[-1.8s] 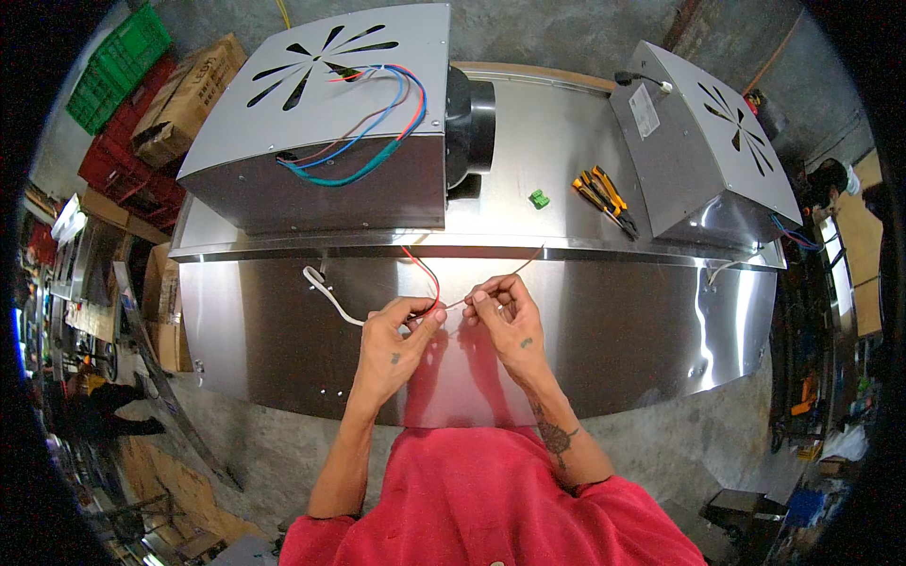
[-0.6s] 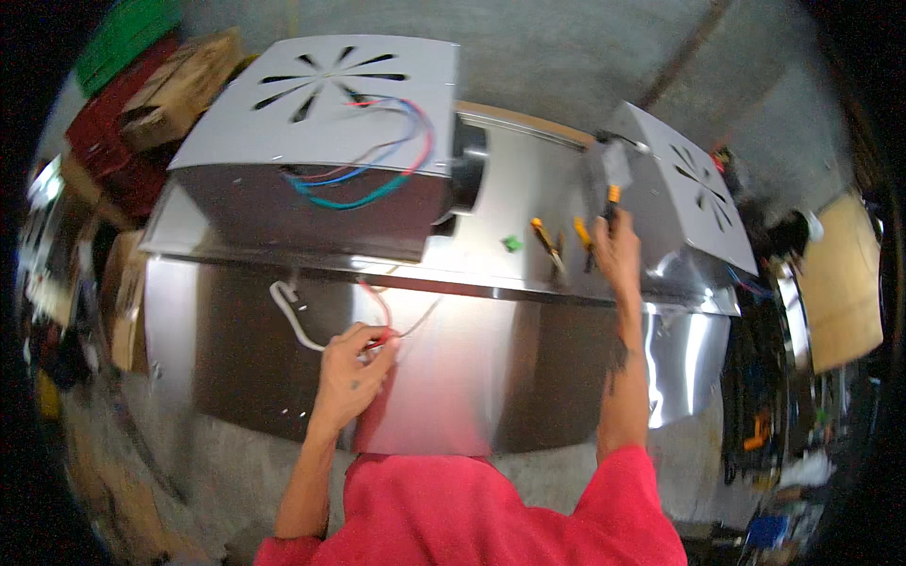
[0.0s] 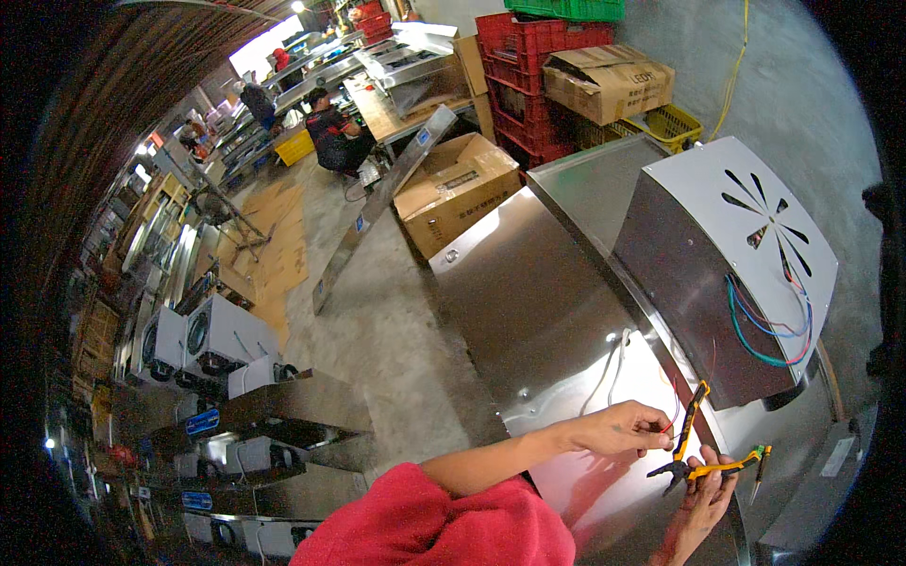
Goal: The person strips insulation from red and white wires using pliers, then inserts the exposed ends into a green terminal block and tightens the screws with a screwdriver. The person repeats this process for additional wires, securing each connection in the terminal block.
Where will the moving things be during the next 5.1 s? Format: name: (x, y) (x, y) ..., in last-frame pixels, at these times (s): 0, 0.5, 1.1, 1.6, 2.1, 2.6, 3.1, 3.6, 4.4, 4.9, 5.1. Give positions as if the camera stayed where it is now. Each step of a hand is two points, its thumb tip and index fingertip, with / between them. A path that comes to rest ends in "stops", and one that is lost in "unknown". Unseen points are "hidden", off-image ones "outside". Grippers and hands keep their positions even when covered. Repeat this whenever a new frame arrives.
yellow and black pliers: (682, 464) (664, 457) (661, 480) (676, 477) (655, 485) (653, 479) (656, 477) (657, 477) (665, 480) stops
white cable with colored wire ends: (595, 393) (587, 396) (589, 402) (610, 386) (617, 401) (614, 400) (618, 401) (618, 400) (628, 408) stops
left hand: (666, 444)/(665, 448) (671, 448)/(666, 449) (676, 465)/(671, 465) (653, 438)/(650, 428) (656, 452)/(652, 445) (646, 458)/(641, 451) (640, 465)/(639, 457) (644, 465)/(641, 459) (654, 475)/(659, 463) stops
right hand: (719, 470)/(720, 454) (681, 455)/(705, 437) (681, 458)/(705, 421) (643, 478)/(642, 460) (628, 485)/(633, 475) (624, 486)/(622, 487) (625, 483)/(623, 479) (627, 482)/(627, 483) (639, 474)/(633, 481) (636, 474)/(636, 474) (634, 475)/(637, 475)

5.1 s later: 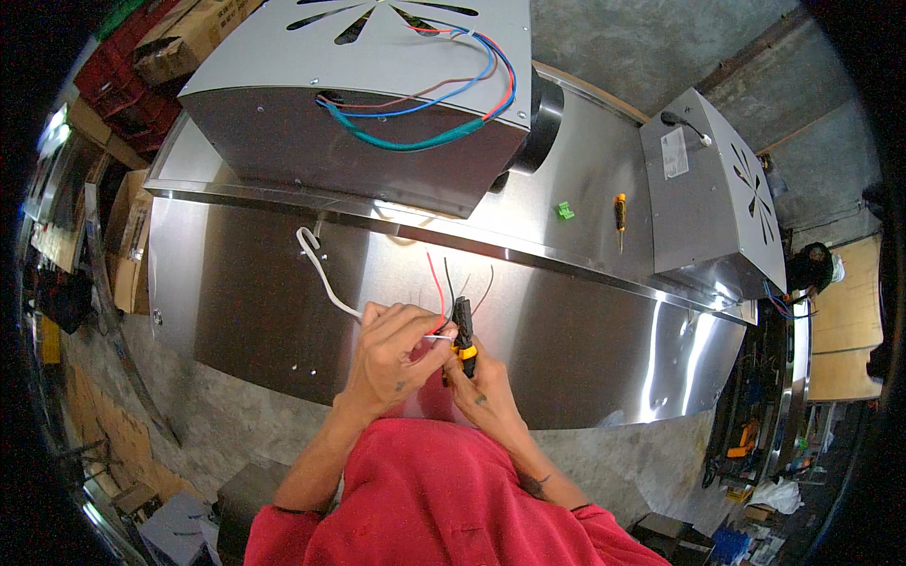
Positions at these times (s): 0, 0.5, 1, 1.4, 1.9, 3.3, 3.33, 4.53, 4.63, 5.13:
yellow and black pliers: (464, 344) (467, 339) (467, 338) (466, 331) (492, 308) (505, 279) (500, 279) (510, 293) (501, 292) (475, 325)
white cable with colored wire ends: (355, 314) (356, 312) (356, 313) (361, 310) (385, 296) (365, 307) (365, 310) (357, 307) (354, 306) (352, 299)
left hand: (449, 340)/(442, 327) (452, 337)/(445, 325) (452, 334)/(443, 322) (452, 330)/(444, 315) (481, 304)/(469, 309) (450, 327)/(440, 302) (450, 329)/(441, 305) (455, 301)/(447, 296) (449, 294)/(441, 290) (446, 284)/(440, 281)
right hand: (445, 354)/(451, 348) (444, 350)/(455, 344) (441, 342)/(455, 339) (447, 340)/(455, 330) (482, 317)/(502, 307) (472, 282)/(471, 290) (469, 283)/(467, 292) (488, 283)/(476, 281) (482, 289)/(472, 280) (465, 333)/(456, 342)

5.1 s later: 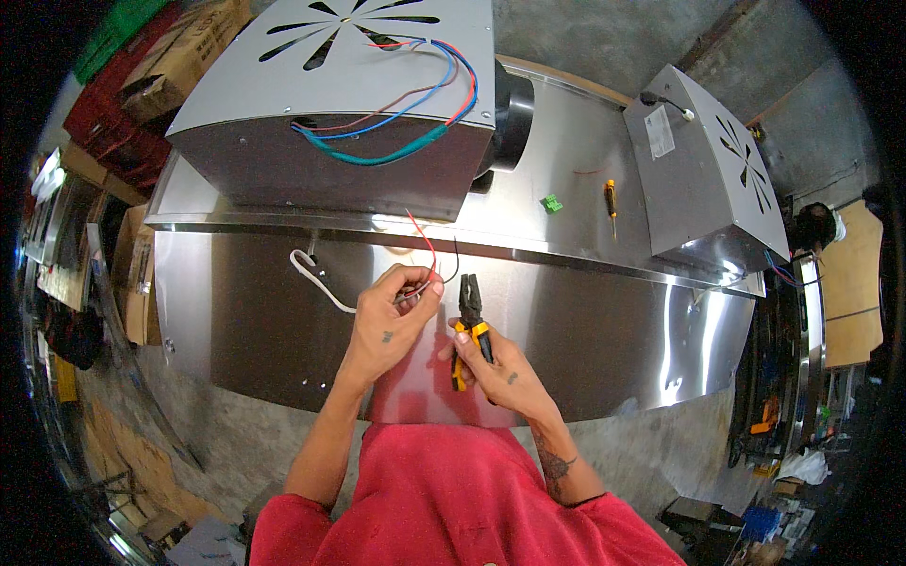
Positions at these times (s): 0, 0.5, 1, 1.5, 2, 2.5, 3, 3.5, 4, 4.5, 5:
yellow and black pliers: (471, 324) (462, 318) (459, 321) (463, 317) (460, 312) (456, 307) (455, 305) (457, 308) (455, 307) (456, 302) (457, 298)
left hand: (437, 287)/(433, 285) (447, 308)/(441, 295) (444, 311)/(437, 300) (445, 312)/(438, 299) (444, 307)/(436, 291) (439, 303)/(431, 290) (441, 298)/(430, 291) (442, 299)/(433, 292) (441, 297)/(431, 291) (442, 297)/(434, 290) (445, 291)/(438, 289)
right hand: (461, 333)/(455, 343) (450, 333)/(453, 338) (444, 336)/(455, 335) (446, 326)/(458, 331) (444, 325)/(455, 321) (439, 322)/(451, 319) (441, 320)/(452, 316) (439, 325)/(446, 301) (441, 321)/(450, 300) (441, 317)/(455, 302) (442, 315)/(456, 306)

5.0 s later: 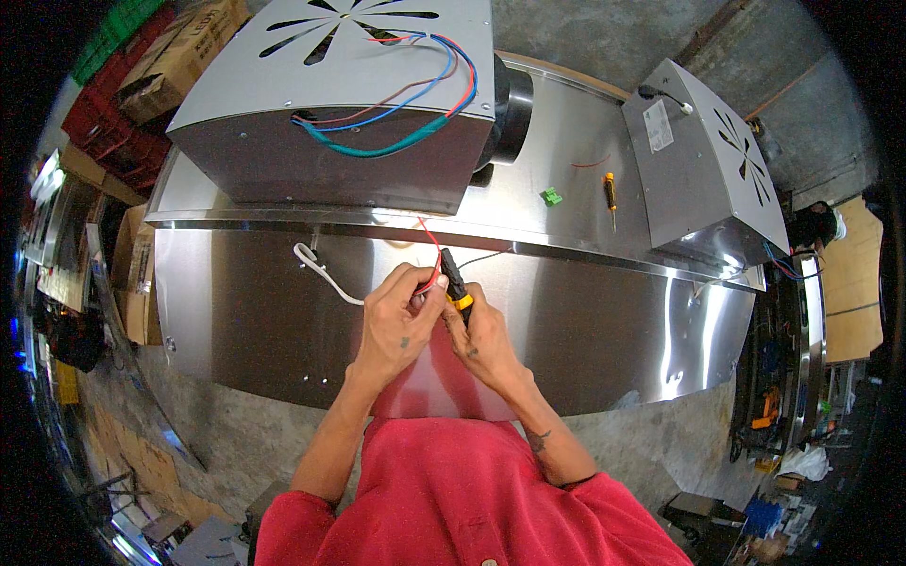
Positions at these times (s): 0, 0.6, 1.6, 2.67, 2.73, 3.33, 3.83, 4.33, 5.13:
yellow and black pliers: (457, 290) (480, 269) (510, 259) (467, 316) (466, 317) (465, 304) (465, 297) (462, 294) (458, 293)
white cable with colored wire ends: (357, 301) (376, 294) (360, 307) (357, 307) (355, 309) (354, 303) stops
left hand: (446, 283)/(438, 281) (463, 290)/(465, 291) (442, 294)/(442, 292) (451, 302)/(442, 301) (451, 303)/(440, 300) (450, 301)/(439, 293) (448, 296)/(441, 283) stops
right hand: (442, 307)/(456, 299) (466, 282)/(483, 281) (474, 264)/(481, 248) (450, 327)/(457, 328) (450, 328)/(461, 328) (447, 321)/(469, 316) (451, 310)/(465, 305) (448, 309)/(460, 301) (442, 310)/(454, 299)

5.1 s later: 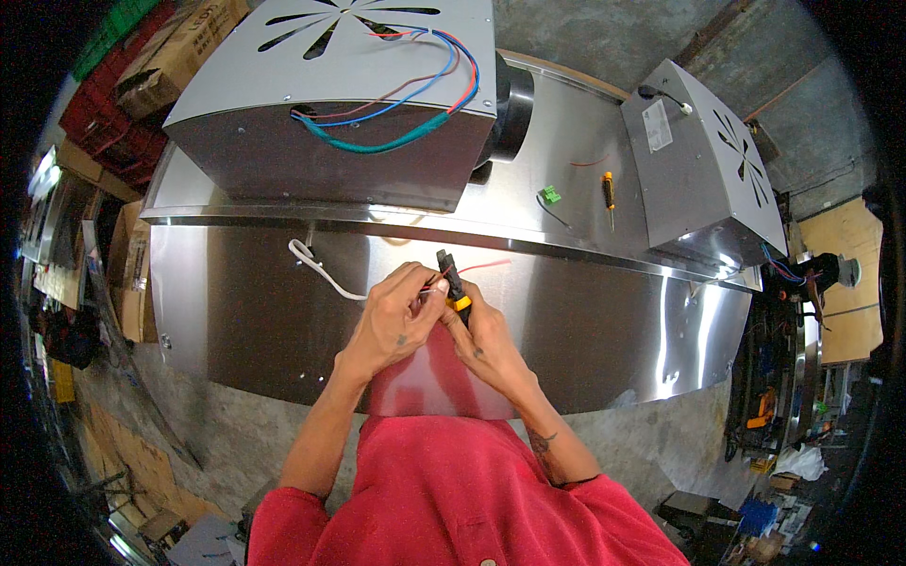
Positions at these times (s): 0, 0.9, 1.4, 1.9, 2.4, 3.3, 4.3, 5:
yellow and black pliers: (456, 291) (484, 272) (529, 261) (584, 220) (561, 251) (483, 272) (449, 309) (448, 312)
white cable with colored wire ends: (357, 297) (351, 304) (347, 301) (339, 300) stops
red wire offcut: hidden (506, 226) (548, 217) (568, 210) (586, 204) stops
left hand: (444, 288)/(434, 284) (455, 299)/(429, 293) (433, 280)/(435, 272) (426, 277)/(429, 270) (427, 275)/(425, 274) (427, 285)/(428, 280) (425, 283)/(418, 276) (422, 281)/(411, 270)
right hand: (440, 308)/(452, 298) (465, 280)/(479, 284) (513, 256)/(508, 259) (608, 180)/(569, 180) (582, 224)/(548, 222) (447, 282)/(454, 272) (433, 318)/(443, 319) (433, 325)/(448, 327)

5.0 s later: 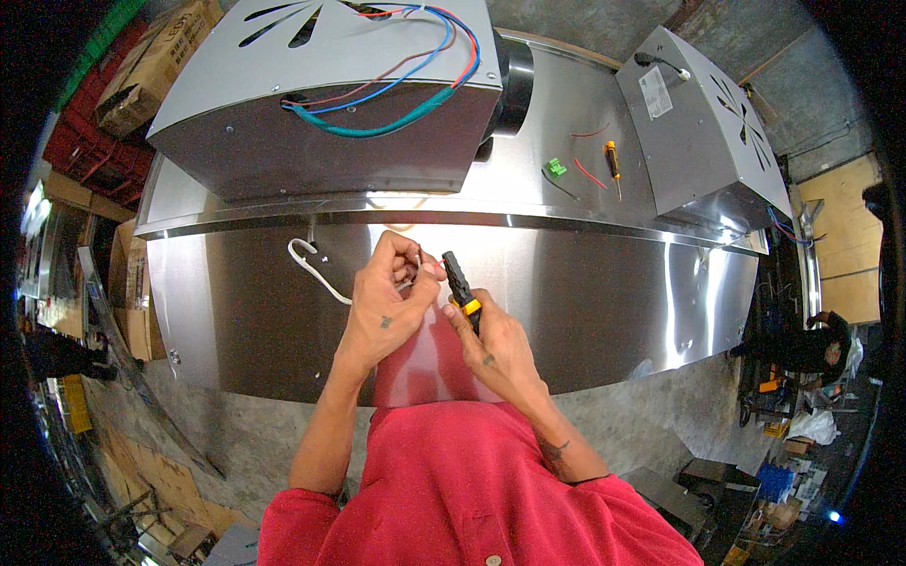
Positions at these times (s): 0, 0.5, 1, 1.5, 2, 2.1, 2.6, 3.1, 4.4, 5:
yellow and black pliers: (463, 296) (466, 290) (457, 286) (457, 279) (456, 275) (456, 276) (456, 275) (447, 272) (477, 249) (493, 256)
white cable with colored wire ends: (345, 300) (344, 298) (347, 301) (348, 302) (347, 299) (348, 299) (348, 296) (335, 298) (351, 318) (340, 301)
left hand: (435, 267)/(421, 256) (442, 269)/(433, 261) (443, 274)/(433, 262) (444, 274)/(434, 262) (444, 272)/(433, 260) (445, 271)/(435, 260) (445, 270)/(433, 260) (458, 292)/(419, 286) (453, 288)/(426, 292) (440, 271)/(432, 267)
right hand: (449, 310)/(464, 311) (451, 297)/(452, 302) (444, 297)/(451, 295) (449, 296)/(462, 285) (443, 292)/(456, 283) (443, 292)/(456, 281) (445, 291)/(457, 280) (446, 304)/(452, 286) (446, 269)/(462, 245) (466, 261)/(474, 241)

